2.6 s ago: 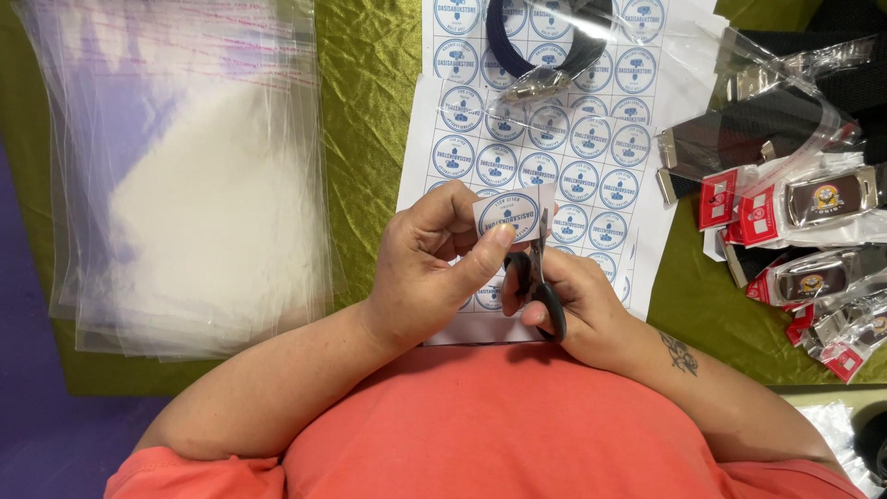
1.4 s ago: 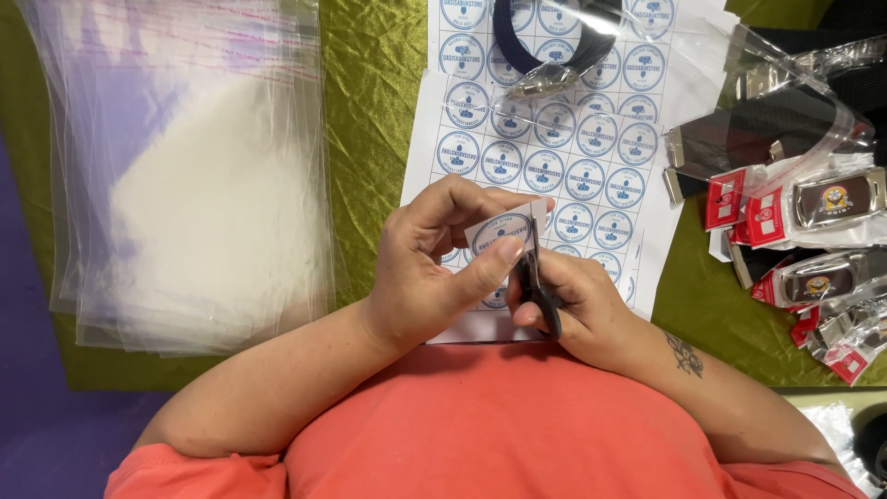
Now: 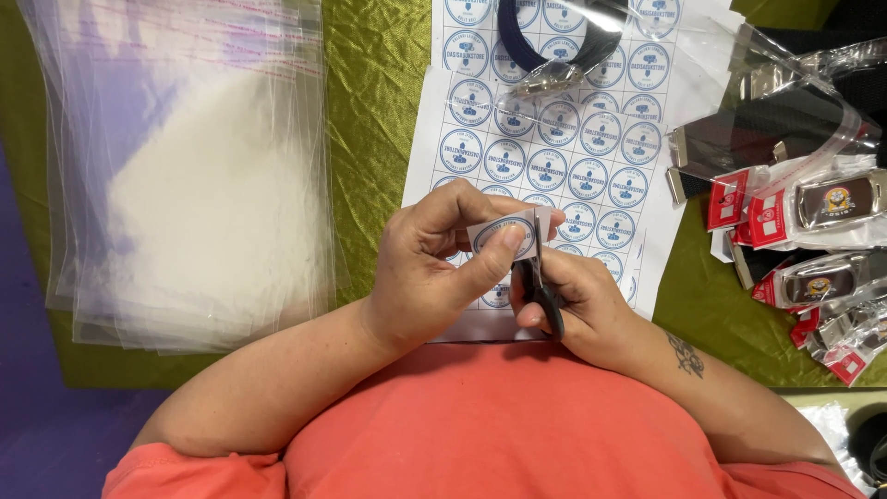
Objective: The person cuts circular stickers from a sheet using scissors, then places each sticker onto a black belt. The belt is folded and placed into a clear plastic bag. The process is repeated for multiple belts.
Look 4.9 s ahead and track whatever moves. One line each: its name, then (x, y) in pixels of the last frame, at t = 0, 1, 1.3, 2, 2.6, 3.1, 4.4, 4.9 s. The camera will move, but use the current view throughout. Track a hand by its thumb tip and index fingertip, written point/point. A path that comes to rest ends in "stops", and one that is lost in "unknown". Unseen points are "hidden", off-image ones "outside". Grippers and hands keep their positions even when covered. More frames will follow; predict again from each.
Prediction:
black-handled scissors: (538, 272) (538, 268) (538, 268) (559, 205) (545, 205) stops
cut-out blue logo sticker: (503, 237) (507, 237) (507, 236) (490, 225) (554, 247) (566, 249) (780, 132) (637, 108)
left hand: (519, 235)/(494, 247) (522, 238)/(493, 250) (522, 238)/(494, 250) (501, 219)/(471, 241) (546, 236)/(537, 255) (557, 275)/(537, 278) (528, 217)/(493, 111) (530, 215)/(504, 116)
right hand: (528, 316)/(520, 301) (527, 311)/(520, 298) (524, 308)/(520, 297) (566, 245)/(585, 213) (570, 257)/(572, 264) (595, 240)/(589, 246) (788, 148)/(793, 152) (650, 118)/(650, 125)

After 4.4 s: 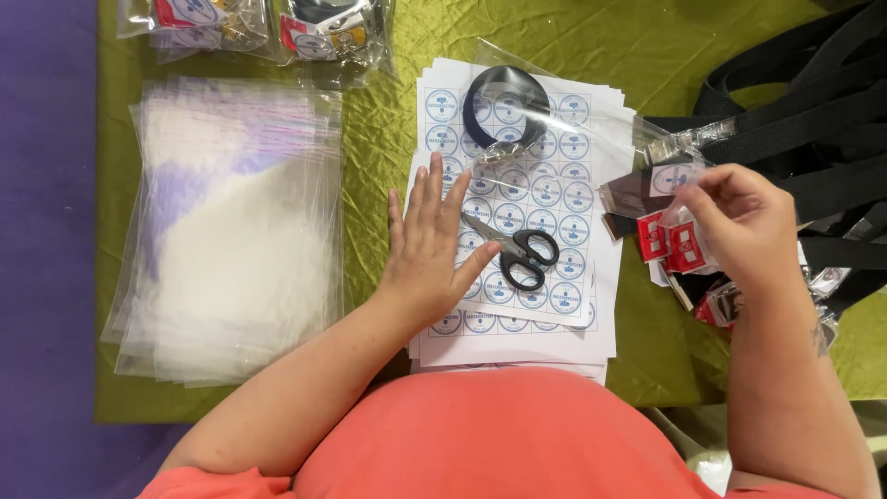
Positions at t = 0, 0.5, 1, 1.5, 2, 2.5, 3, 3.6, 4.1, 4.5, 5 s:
cut-out blue logo sticker: (675, 179) (571, 168) (518, 151) (489, 149) (478, 143) (476, 154) (503, 188) (510, 190) (546, 207) (545, 210) (540, 214)
clear bag with coiled black belt: (516, 119) (516, 119) (516, 119) (516, 119) (516, 119) (516, 119) (513, 130) (509, 131) (503, 167) (502, 168) (499, 174)
left hand: (496, 245)/(464, 170) (498, 246)/(472, 175) (500, 248)/(474, 177) (498, 248)/(484, 179) (498, 247)/(486, 181) (504, 261)/(492, 193) (552, 321)/(556, 236) (482, 90)/(480, 83) (452, 130)/(440, 129) (448, 131)/(436, 117) (442, 133)/(434, 125)
right hand: (681, 189)/(687, 191) (579, 173)/(581, 179) (548, 155)/(530, 151) (512, 159)/(508, 159) (490, 161)/(523, 182) (676, 132)/(659, 151) (621, 210)/(612, 197) (580, 150)/(575, 155) (575, 121)/(576, 115) (575, 131)/(588, 121) (568, 139)/(578, 130)

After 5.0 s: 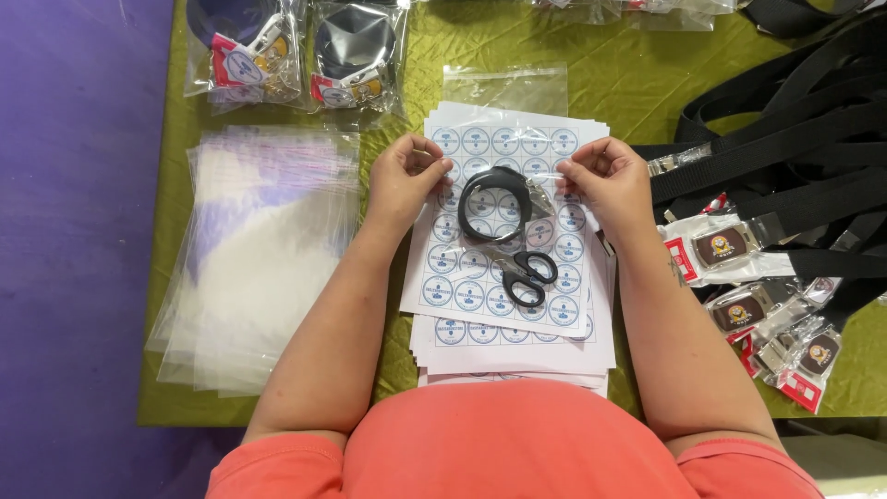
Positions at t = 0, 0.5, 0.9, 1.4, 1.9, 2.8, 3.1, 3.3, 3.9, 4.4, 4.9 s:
cut-out blue logo sticker: (541, 233) (543, 230) (546, 232) (550, 234) (548, 212) (533, 187) (517, 190) (531, 176) (459, 115) (411, 180) (341, 53)
clear bag with coiled black belt: (502, 198) (506, 191) (508, 178) (509, 193) (505, 175) (516, 137) (504, 139) (506, 127) (434, 62) (434, 128) (363, 0)
left hand: (449, 163)/(442, 157) (457, 158)/(454, 138) (455, 148)/(455, 137) (448, 140)/(456, 123) (482, 171)/(484, 168) (466, 146)/(471, 139) (471, 153)/(463, 136) (468, 153)/(454, 129) (411, 110)/(402, 117) (409, 122)/(404, 108) (399, 179)/(381, 153)
right hand: (561, 165)/(569, 157) (576, 163)/(579, 146) (594, 151)/(597, 149) (608, 155)/(613, 153) (608, 138)/(574, 136) (556, 159)/(552, 148) (544, 164)/(549, 147) (550, 142)/(555, 130) (479, 73)/(495, 59) (471, 126)/(462, 121) (404, 9)/(407, 10)

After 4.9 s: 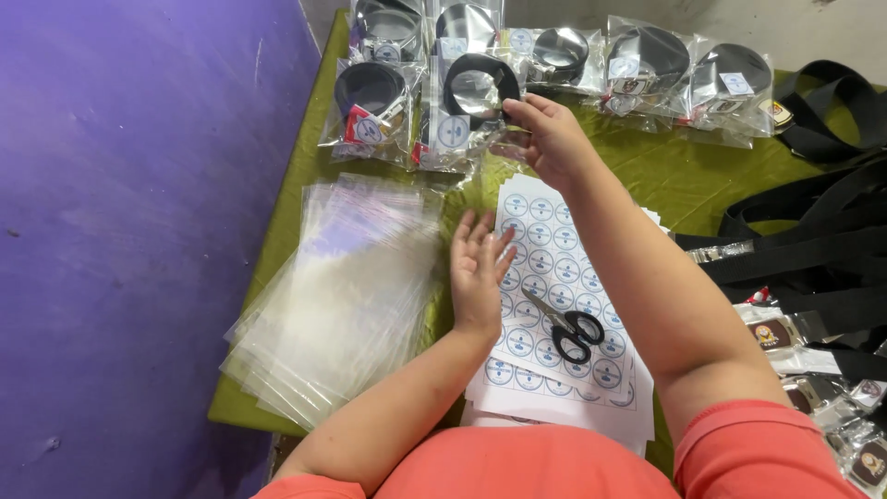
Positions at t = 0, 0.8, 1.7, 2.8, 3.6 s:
cut-out blue logo sticker: (453, 132) (429, 136) stops
clear bag with coiled black belt: (478, 97) (455, 116) stops
left hand: (487, 233)/(470, 211) (503, 248)/(492, 226) (506, 249)/(499, 228) (509, 248)/(501, 228) (519, 256)/(514, 230)
right hand: (506, 106)/(505, 106) (472, 113)/(500, 108) (481, 109)/(502, 103) (422, 121)/(423, 90) (569, 213)/(552, 163)

